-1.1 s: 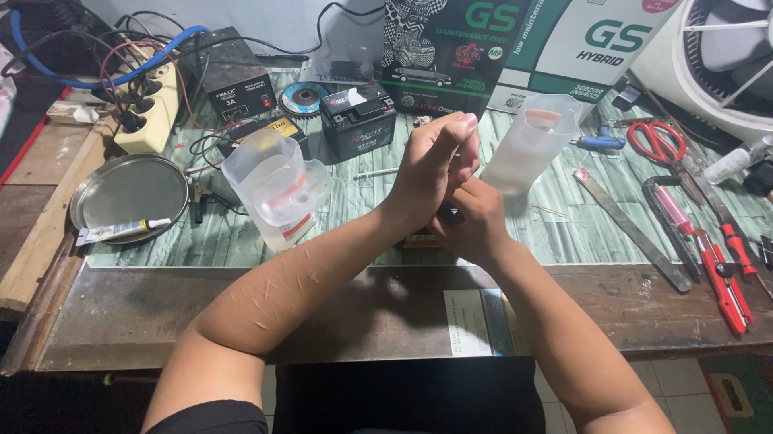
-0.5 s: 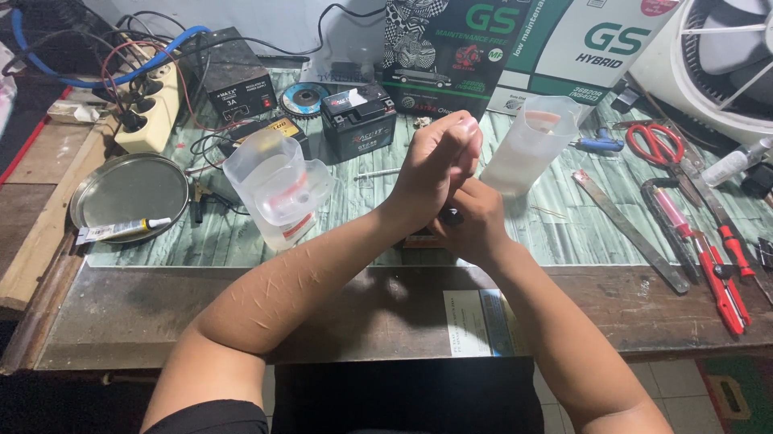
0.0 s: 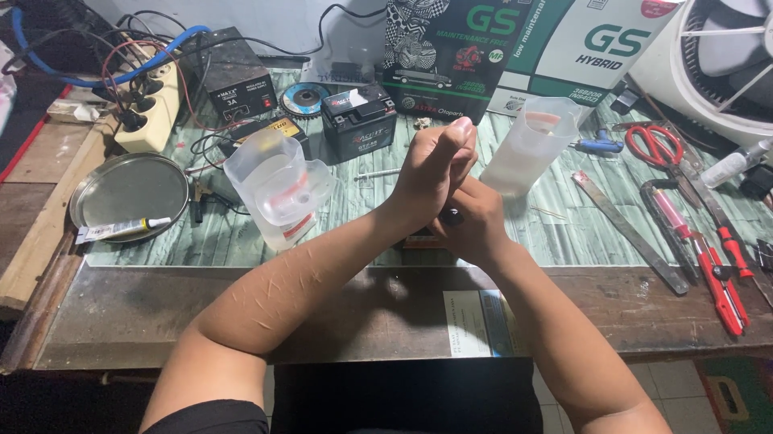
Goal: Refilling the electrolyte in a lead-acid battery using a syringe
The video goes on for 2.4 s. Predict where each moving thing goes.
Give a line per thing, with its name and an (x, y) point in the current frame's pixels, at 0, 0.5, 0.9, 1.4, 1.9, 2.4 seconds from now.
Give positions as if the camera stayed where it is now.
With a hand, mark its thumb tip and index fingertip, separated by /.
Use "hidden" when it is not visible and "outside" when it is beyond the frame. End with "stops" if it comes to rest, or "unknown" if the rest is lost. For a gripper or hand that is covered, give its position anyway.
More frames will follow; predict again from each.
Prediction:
left hand: (467, 118)/(454, 170) (471, 126)/(471, 166) (467, 131)/(489, 141) (461, 129)/(482, 135) (462, 138)/(483, 148) (459, 142)/(477, 152)

